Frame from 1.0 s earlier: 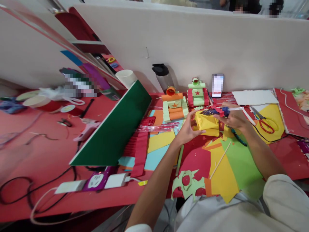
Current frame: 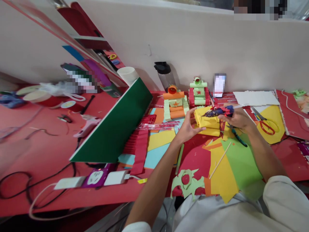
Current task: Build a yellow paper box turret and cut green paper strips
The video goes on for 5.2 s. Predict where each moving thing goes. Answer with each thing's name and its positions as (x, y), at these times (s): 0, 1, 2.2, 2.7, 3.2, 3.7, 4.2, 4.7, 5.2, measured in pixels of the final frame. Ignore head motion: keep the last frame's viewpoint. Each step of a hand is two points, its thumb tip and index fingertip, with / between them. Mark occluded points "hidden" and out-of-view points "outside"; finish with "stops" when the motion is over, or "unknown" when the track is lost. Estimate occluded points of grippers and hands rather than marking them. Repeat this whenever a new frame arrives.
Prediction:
yellow paper box: (204, 118) (206, 119) (204, 118) (204, 117) (204, 117) (203, 117) (203, 118) (201, 114) (199, 112)
blue hot glue gun: (220, 112) (221, 111) (227, 112) (230, 109) (232, 107) (229, 111) (216, 113) (218, 113) (221, 112)
left hand: (207, 129)/(198, 108) (207, 130)/(199, 110) (205, 130)/(196, 111) (204, 130)/(195, 110) (204, 130)/(195, 110) (204, 130)/(195, 110) (207, 129)/(197, 110) (206, 127)/(194, 108) (204, 123)/(189, 106)
right hand: (216, 116)/(224, 117) (216, 113)/(227, 116) (223, 114)/(228, 115) (225, 112)/(235, 115) (227, 110)/(235, 114) (225, 114)/(231, 117) (214, 116)/(219, 116) unknown

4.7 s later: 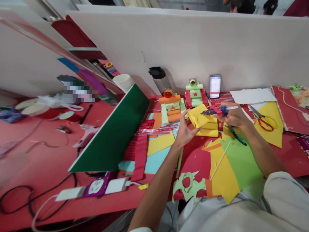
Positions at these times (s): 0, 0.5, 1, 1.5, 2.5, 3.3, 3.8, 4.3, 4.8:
yellow paper box: (198, 116) (196, 114) (194, 113) (192, 112) (211, 111) (211, 107) (205, 114) stops
blue hot glue gun: (215, 113) (217, 112) (215, 115) (238, 104) (241, 111) stops
left hand: (204, 129)/(190, 110) (202, 125)/(186, 108) (201, 125)/(184, 107) (194, 119)/(183, 100) (210, 120)/(216, 102) (210, 116)/(216, 98) (202, 123)/(201, 102) (202, 124)/(203, 105) (201, 126)/(203, 107)

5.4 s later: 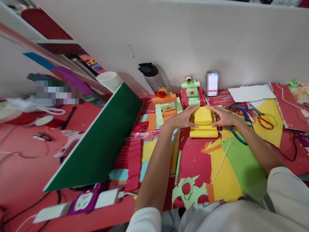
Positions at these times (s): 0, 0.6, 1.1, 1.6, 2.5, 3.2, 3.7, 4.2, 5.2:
yellow rolled-paper tank base: (203, 129) (203, 129) (203, 129) (204, 127) (208, 108) (208, 125) stops
left hand: (199, 128)/(201, 106) (192, 132)/(187, 128) (194, 135)/(188, 131) unknown
right hand: (210, 126)/(205, 106) (194, 115)/(194, 106) (194, 114)/(194, 105) (211, 119)/(212, 104) (219, 111)/(223, 95) (214, 109)/(215, 95) (209, 111)/(209, 98) (208, 111)/(207, 105) (210, 122)/(211, 108)

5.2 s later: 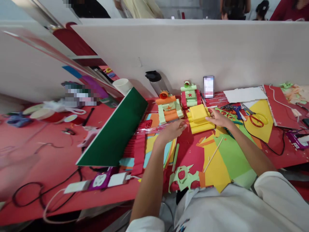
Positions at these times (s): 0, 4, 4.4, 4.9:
yellow rolled-paper tank base: (200, 122) (191, 125) stops
left hand: (187, 125)/(187, 123) (164, 161)/(164, 154) (163, 164)/(166, 152) (162, 166)/(163, 155)
right hand: (204, 120)/(205, 108) (188, 148)/(189, 150) (176, 159)/(177, 160) (171, 152)/(171, 154)

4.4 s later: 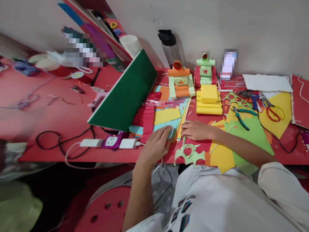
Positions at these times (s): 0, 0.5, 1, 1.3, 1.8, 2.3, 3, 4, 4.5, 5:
light green paper sheet: hidden (171, 133) (177, 122) (170, 125) (174, 120) (195, 108) (236, 117) (231, 115) (215, 141) (215, 139)
stack of light blue and yellow paper sheets: (167, 122) (165, 121) (166, 121) (165, 119) (163, 117) (167, 119) (168, 119) (163, 120) stops
left hand: (171, 138)/(174, 128) (169, 140)/(171, 130) (167, 140)/(168, 132) (161, 134)/(165, 133) (162, 131)/(164, 126) (164, 132)/(166, 125) (167, 134)/(172, 128) (207, 117)/(205, 118) (199, 121)/(197, 121) (199, 120)/(199, 118)
right hand: (184, 136)/(183, 137) (179, 129)/(178, 131) (174, 136)/(173, 129) (174, 130)/(174, 128) (175, 127)/(174, 130) (213, 101)/(210, 105) (248, 102)/(249, 99) (266, 99)/(267, 95) (238, 108)/(237, 104) (236, 107)/(233, 104)

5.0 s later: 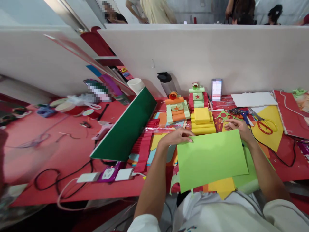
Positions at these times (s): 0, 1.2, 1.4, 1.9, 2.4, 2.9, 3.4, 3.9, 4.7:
light green paper sheet: (211, 159) (214, 152) (207, 151) (224, 147) (229, 153) (232, 154) (230, 152) (232, 152) (236, 148)
left hand: (194, 141)/(195, 138) (192, 138)/(192, 138) (190, 132)/(188, 134) (198, 153)/(206, 145) (206, 137)/(209, 136) (212, 135)/(212, 131) (211, 134)/(210, 130) (214, 139)/(214, 130) (212, 145)/(218, 147)
right hand: (227, 124)/(224, 121) (226, 128)/(226, 131) (226, 130)/(227, 130) (228, 115)/(229, 118) (215, 124)/(216, 123) (215, 124)/(217, 125) (216, 122)/(216, 121) (219, 125)/(217, 124) (248, 117)/(250, 119)

